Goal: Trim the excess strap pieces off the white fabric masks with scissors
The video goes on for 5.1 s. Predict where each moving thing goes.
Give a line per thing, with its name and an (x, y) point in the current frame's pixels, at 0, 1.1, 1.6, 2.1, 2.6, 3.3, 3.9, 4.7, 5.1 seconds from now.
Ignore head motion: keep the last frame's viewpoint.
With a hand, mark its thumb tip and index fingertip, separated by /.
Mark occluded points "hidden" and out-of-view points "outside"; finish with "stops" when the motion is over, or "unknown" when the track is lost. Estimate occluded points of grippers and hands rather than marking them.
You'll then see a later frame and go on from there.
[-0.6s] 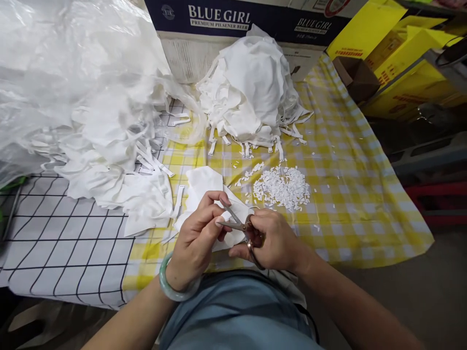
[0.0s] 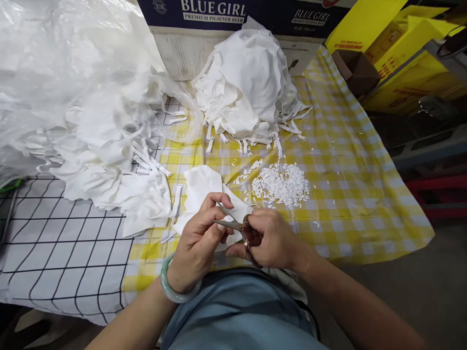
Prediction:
metal scissors: (242, 230) (215, 239) (234, 165) (240, 89) (221, 177) (229, 288) (174, 207) (185, 175) (246, 207)
white fabric mask: (206, 194) (173, 219) (204, 200) (248, 49) hidden hidden hidden hidden hidden
white fabric mask: hidden hidden hidden hidden (115, 183) (116, 195) (116, 214) (135, 214) (180, 210)
left hand: (226, 220)/(230, 236) (107, 251)/(117, 249) (201, 163)/(211, 161) (251, 82)/(248, 74) (161, 172)/(154, 176) (144, 206)/(155, 207) (133, 246)/(142, 243) (147, 261)/(175, 259) (216, 199)/(225, 216)
right hand: (223, 253)/(255, 244) (222, 241)/(223, 236) (206, 178)/(211, 162) (239, 106)/(244, 110) (202, 188)/(219, 176) (224, 312)/(226, 295) (156, 215)/(162, 202) (161, 214)/(179, 198) (229, 222)/(243, 214)

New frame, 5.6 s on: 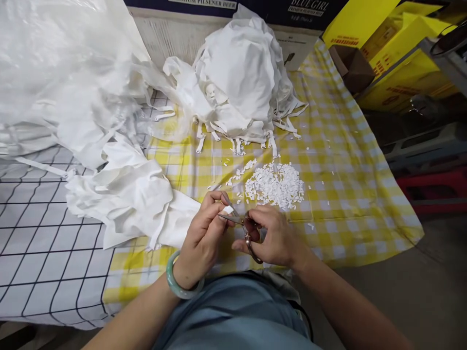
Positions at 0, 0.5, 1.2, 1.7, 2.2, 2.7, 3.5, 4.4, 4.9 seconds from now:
metal scissors: (244, 226) (247, 226) (281, 210) (257, 229) (272, 212) (240, 218) hidden (229, 222) (239, 230)
white fabric mask: (181, 218) (185, 217) (195, 213) (203, 232) (194, 222) (177, 229) (198, 256) (200, 266) (219, 261)
left hand: (225, 209)/(232, 228) (228, 212)/(236, 229) (254, 204)/(259, 222) (180, 212)/(192, 217) (53, 175)/(57, 176) (141, 187)/(150, 190) (170, 225)/(168, 236) (196, 213)/(206, 229) (217, 217)/(224, 235)
right hand: (230, 243)/(257, 237) (230, 240)/(256, 237) (261, 225)/(272, 220) (234, 239)/(244, 232) (245, 234)/(262, 229) (213, 229)/(223, 208) unknown

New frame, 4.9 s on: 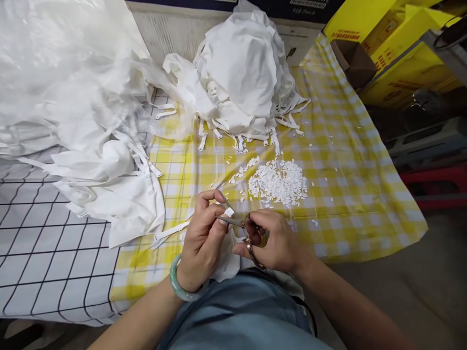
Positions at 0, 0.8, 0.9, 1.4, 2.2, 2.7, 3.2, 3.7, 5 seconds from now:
metal scissors: (244, 227) (249, 227) (253, 227) (269, 240) (229, 107) (155, 108) (167, 240) (142, 200) (222, 226)
white fabric mask: (226, 258) (232, 257) (234, 256) (225, 244) (233, 51) hidden hidden hidden hidden
white fabric mask: hidden hidden hidden hidden hidden (123, 87) (122, 139) (118, 200) (143, 228)
left hand: (222, 215)/(230, 232) (232, 214)/(238, 230) (238, 213)/(242, 230) (216, 239)/(218, 236) (181, 155)/(182, 146) (91, 196)/(93, 193) (139, 171)/(147, 168) (114, 247)/(142, 242) (174, 225)/(190, 237)
right hand: (233, 246)/(258, 240) (237, 243)/(261, 242) (241, 240)/(265, 242) (249, 250)/(255, 221) (216, 107)/(229, 103) (146, 115)/(145, 107) (181, 239)/(167, 237) (150, 207)/(136, 197) (190, 249)/(218, 229)

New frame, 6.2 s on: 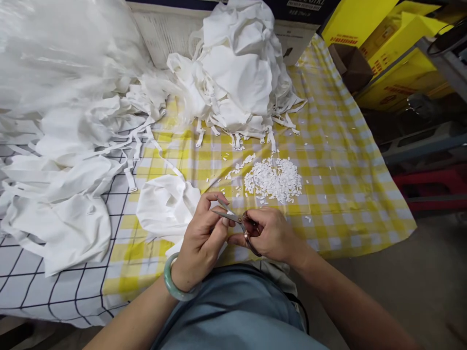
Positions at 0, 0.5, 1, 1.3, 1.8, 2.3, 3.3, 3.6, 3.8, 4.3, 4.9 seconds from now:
metal scissors: (244, 227) (279, 212) (144, 181) (129, 163) (159, 200) (180, 165) (216, 226) (235, 227) (239, 227) (239, 225) (258, 221)
white fabric mask: (168, 207) (165, 211) (149, 239) (133, 240) (115, 265) (155, 221) (175, 251) (165, 222) (172, 220) (177, 218) (187, 217)
left hand: (226, 217)/(235, 230) (172, 270)/(169, 299) (86, 228)/(88, 219) (138, 214)/(166, 215) unknown
right hand: (227, 238)/(256, 235) (260, 229)/(260, 214) (158, 182)/(146, 179) (143, 179)/(141, 176) (144, 261)/(157, 235) (171, 181)/(166, 172) (188, 243)/(206, 227) (219, 255)/(246, 237) (222, 251)/(247, 236) (224, 248)/(249, 236) (247, 229)/(269, 236)

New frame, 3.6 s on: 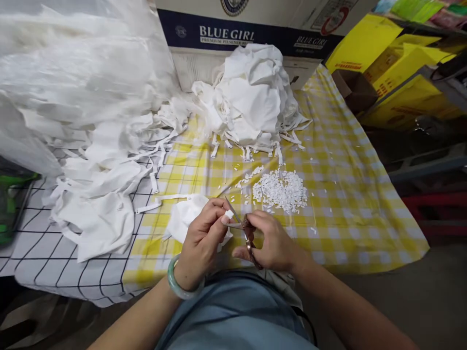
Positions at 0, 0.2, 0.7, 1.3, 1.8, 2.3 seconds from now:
metal scissors: (244, 229) (248, 230) (247, 229) (264, 227) (213, 214) hidden
white fabric mask: (188, 218) (193, 217) (197, 216) (205, 216) (195, 238) hidden
left hand: (227, 215)/(232, 229) (232, 217)/(235, 234) (236, 219)/(242, 231) (256, 212)/(258, 226) (178, 185)/(195, 209) (236, 143)/(233, 137)
right hand: (230, 252)/(254, 240) (232, 250)/(255, 239) (234, 247)/(257, 239) (255, 233)/(275, 242) (205, 225)/(210, 208) unknown

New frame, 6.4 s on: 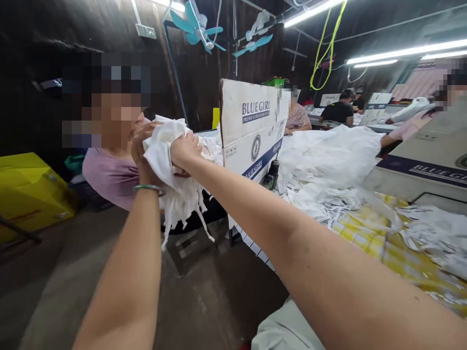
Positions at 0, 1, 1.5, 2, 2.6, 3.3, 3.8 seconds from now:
clear plastic bag: (328, 157) (328, 157) (328, 157) (328, 157) (317, 150) (298, 154) (298, 154)

